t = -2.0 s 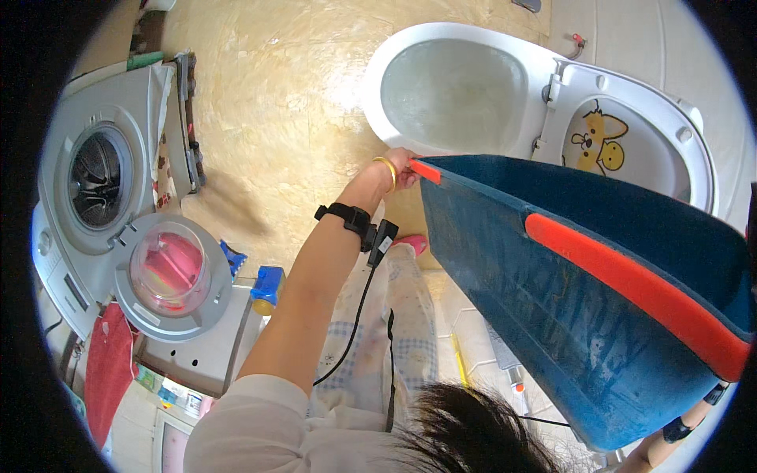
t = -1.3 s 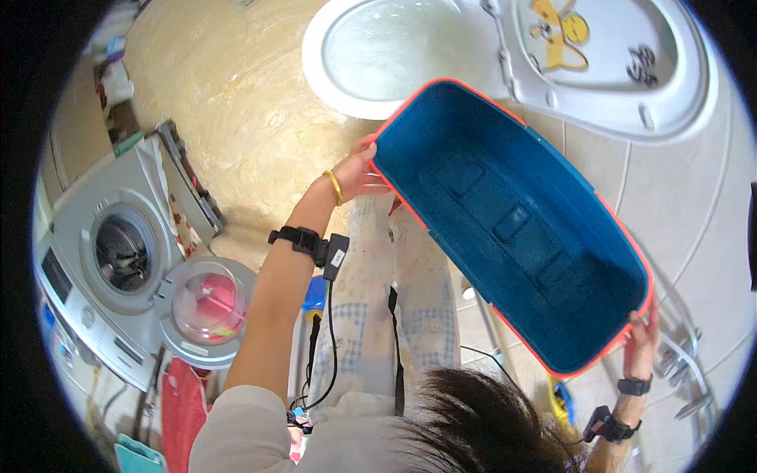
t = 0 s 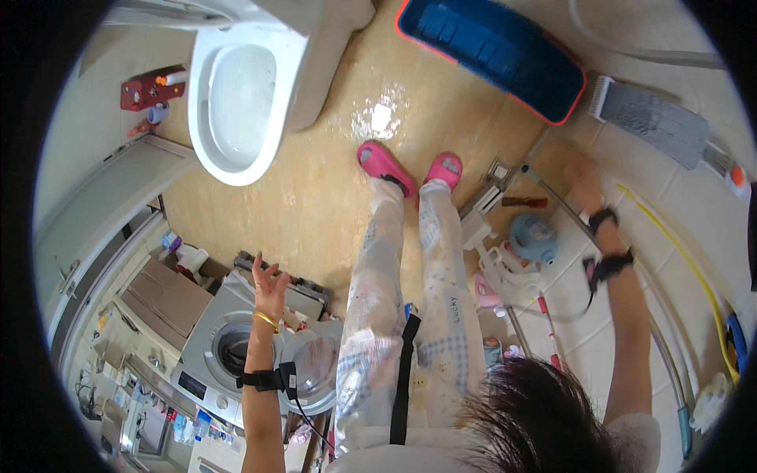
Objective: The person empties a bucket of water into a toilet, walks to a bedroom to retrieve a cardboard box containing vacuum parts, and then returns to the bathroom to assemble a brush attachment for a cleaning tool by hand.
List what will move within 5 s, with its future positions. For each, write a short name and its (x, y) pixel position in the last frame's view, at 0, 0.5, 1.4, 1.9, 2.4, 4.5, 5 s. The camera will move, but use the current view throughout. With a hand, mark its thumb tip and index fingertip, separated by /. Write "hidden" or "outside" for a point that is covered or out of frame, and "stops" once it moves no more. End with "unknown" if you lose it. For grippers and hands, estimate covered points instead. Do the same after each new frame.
white sponge mop with metal handle: (502, 290) (502, 290) (553, 277) (368, 181) (239, 184) outside hidden
left hand: (284, 276)/(258, 254) (187, 354)/(161, 335) (229, 400)/(218, 394) (200, 407)/(190, 404) (235, 415)/(227, 411) (202, 418)/(192, 413) (189, 411)/(186, 410)
right hand: (569, 175)/(571, 166) (523, 356)/(540, 339) (523, 381)/(541, 363) (288, 309)/(267, 275) (207, 244)/(204, 227) unknown

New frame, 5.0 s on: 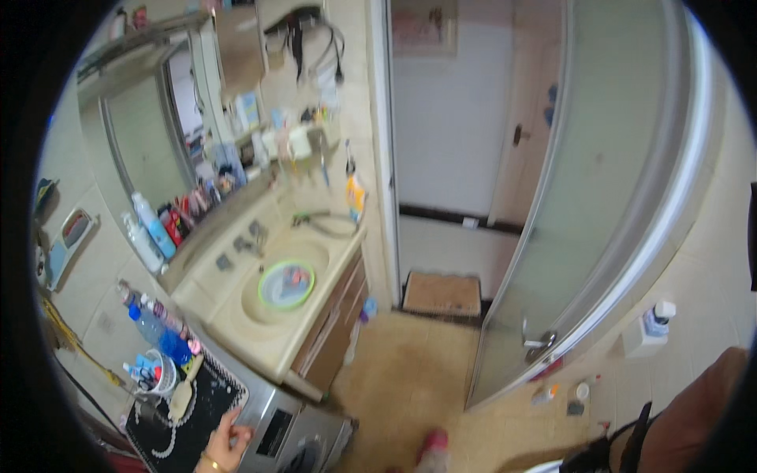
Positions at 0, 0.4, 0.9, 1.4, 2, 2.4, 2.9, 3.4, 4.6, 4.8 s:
left hand: (249, 434)/(239, 410) (317, 326)/(312, 305) (398, 227)/(401, 216) (442, 182)/(442, 184) (407, 163)/(405, 163) (395, 138)/(391, 137) (374, 118)/(365, 117) (330, 125)/(319, 125) (313, 127)/(310, 129) (317, 124)/(314, 126)
right hand: (594, 420)/(613, 370) (543, 221)/(537, 197) (462, 148)/(453, 147) (476, 104)/(471, 105) (440, 119)/(434, 122) (464, 186)/(467, 187) (394, 143)/(395, 146) (369, 113)/(367, 117) (332, 123)/(335, 125) (334, 125)/(336, 128)

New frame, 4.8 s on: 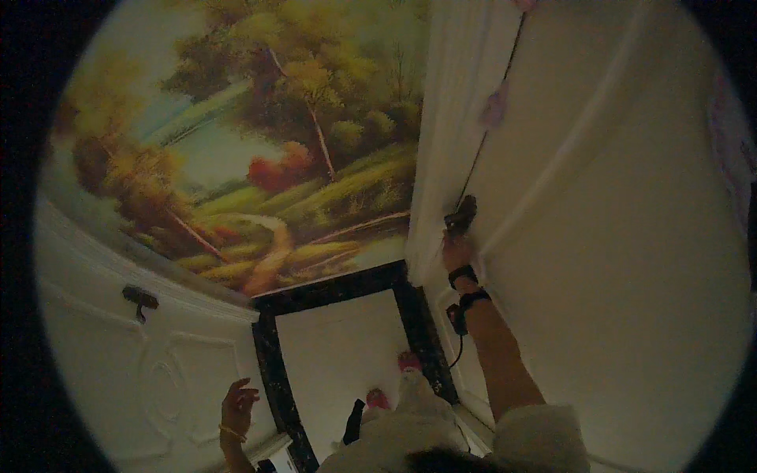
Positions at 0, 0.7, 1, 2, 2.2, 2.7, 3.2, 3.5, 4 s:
left hand: (251, 391)/(250, 379) (260, 407)/(256, 394) (284, 442)/(277, 430) outside outside outside unknown
right hand: (447, 232)/(456, 232) (438, 283)/(446, 276) (396, 316)/(396, 314) (307, 347)/(312, 343) (304, 341)/(305, 335) outside outside outside outside

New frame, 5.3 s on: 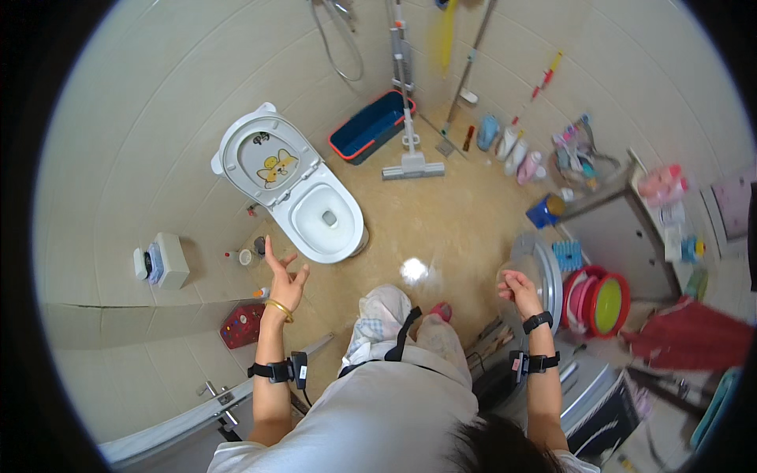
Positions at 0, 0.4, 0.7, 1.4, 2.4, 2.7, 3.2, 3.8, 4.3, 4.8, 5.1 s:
white sponge mop with metal handle: (406, 104) (406, 104) (406, 104) (400, 73) (396, 237) (398, 215) (413, 170) (386, 159) (379, 43) (359, 39) (335, 42)
left hand: (303, 270)/(267, 241) (298, 144)/(262, 129) (282, 139)/(247, 128) (289, 82)/(245, 72) (127, 432)/(97, 330) outside (399, 53)/(393, 53) (343, 127)/(322, 120) (245, 251)/(228, 251) (232, 333)/(208, 359) (215, 379)/(184, 396)
right hand: (508, 270)/(502, 269) (493, 142)/(488, 147) (442, 52)/(443, 50) (377, 28)/(382, 35) (383, 201)/(384, 203) (372, 164)/(373, 167) (380, 139)/(382, 142) (365, 149)/(366, 156) (370, 42)/(366, 46) (354, 19)/(355, 24) (348, 30)/(352, 33)

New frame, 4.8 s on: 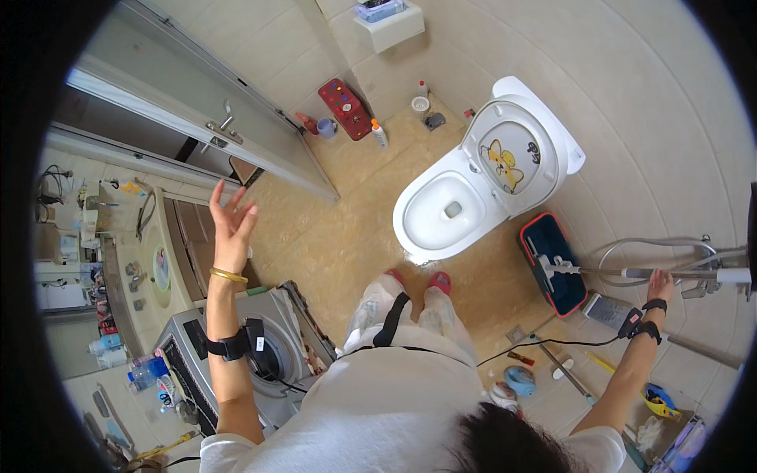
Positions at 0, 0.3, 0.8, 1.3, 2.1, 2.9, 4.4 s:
white sponge mop with metal handle: (645, 273) (645, 253) (645, 253) (645, 253) hidden hidden hidden
frosted glass door: (195, 95) (195, 95) (200, 102) (196, 88) (200, 46) hidden hidden
left hand: (253, 211)/(224, 182) (223, 167)/(192, 141) (203, 117)/(163, 124) (221, 124)/(190, 98) (164, 187)/(152, 181) (160, 107)/(151, 110) (174, 19)/(172, 16)
right hand: (668, 271)/(663, 269) (655, 272)/(652, 271) (549, 369)/(550, 370) (468, 227)/(472, 220) (230, 163)/(234, 162) (208, 71)/(214, 70) (179, 27)/(182, 26)

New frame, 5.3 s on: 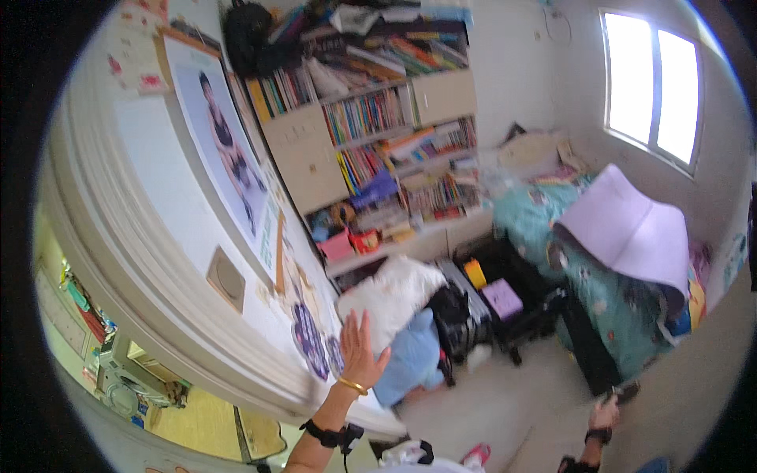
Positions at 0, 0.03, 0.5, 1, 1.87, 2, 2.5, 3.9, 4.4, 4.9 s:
cream door with blue signs: (674, 396) (680, 387) hidden hidden hidden hidden hidden (510, 158) (510, 158) hidden
left hand: (387, 351)/(364, 313) (381, 347)/(356, 309) (349, 309)/(314, 278) (352, 282)/(322, 252) (371, 286)/(345, 260) (355, 290)/(327, 267) (330, 313)/(308, 289) (330, 295)/(310, 285) (322, 235)/(317, 232) (296, 138)/(290, 132)
right hand: (599, 406)/(612, 399) (600, 406)/(613, 400) (629, 394)/(631, 399) (538, 303)/(547, 301) (508, 246)/(503, 243) (490, 254)/(489, 255) (469, 275)/(463, 273) (450, 236)/(448, 232) (496, 167)/(500, 163) (454, 61)/(460, 57)

